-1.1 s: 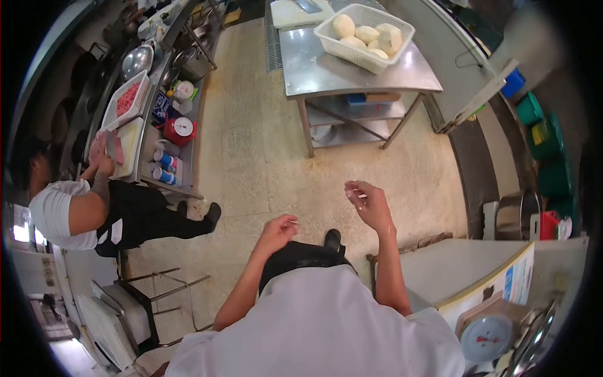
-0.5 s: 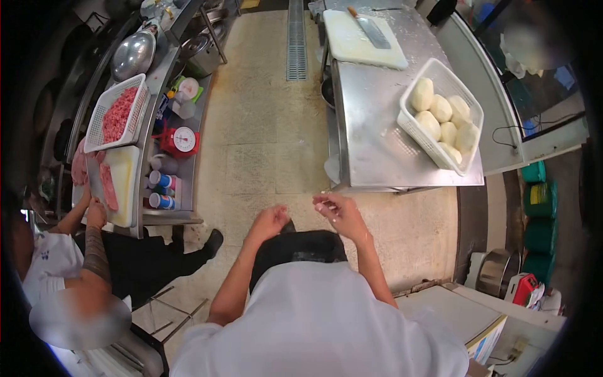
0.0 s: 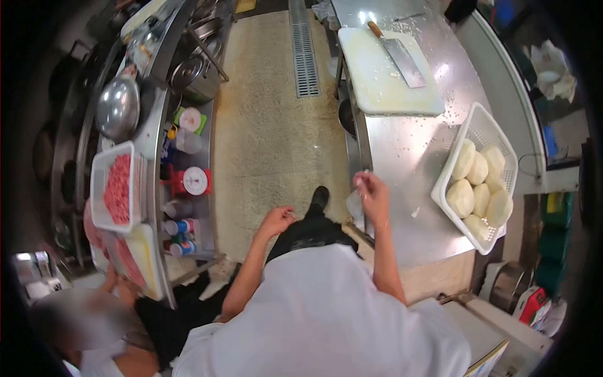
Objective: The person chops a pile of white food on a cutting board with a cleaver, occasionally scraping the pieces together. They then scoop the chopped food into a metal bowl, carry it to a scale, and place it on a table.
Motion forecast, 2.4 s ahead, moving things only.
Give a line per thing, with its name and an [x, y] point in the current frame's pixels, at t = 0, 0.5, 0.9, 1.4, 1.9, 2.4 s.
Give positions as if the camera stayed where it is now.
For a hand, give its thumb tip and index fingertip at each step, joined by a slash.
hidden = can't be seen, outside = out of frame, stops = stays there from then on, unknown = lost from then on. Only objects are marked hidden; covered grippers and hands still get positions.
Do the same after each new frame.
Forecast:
round stainless steel bowl: [347, 116] [347, 116] [347, 116] [334, 85] [317, 49] [295, 10]
left hand: [294, 218]/[293, 213] [305, 140]/[306, 143] [318, 125]/[317, 127] [347, 122]/[340, 120] [324, 109]/[319, 109] [263, 8]/[259, 9]
right hand: [359, 178]/[357, 174] [381, 90]/[382, 89] [376, 87]/[381, 91] [376, 99]/[383, 99] [374, 90]/[383, 92] [382, 88]/[386, 88]

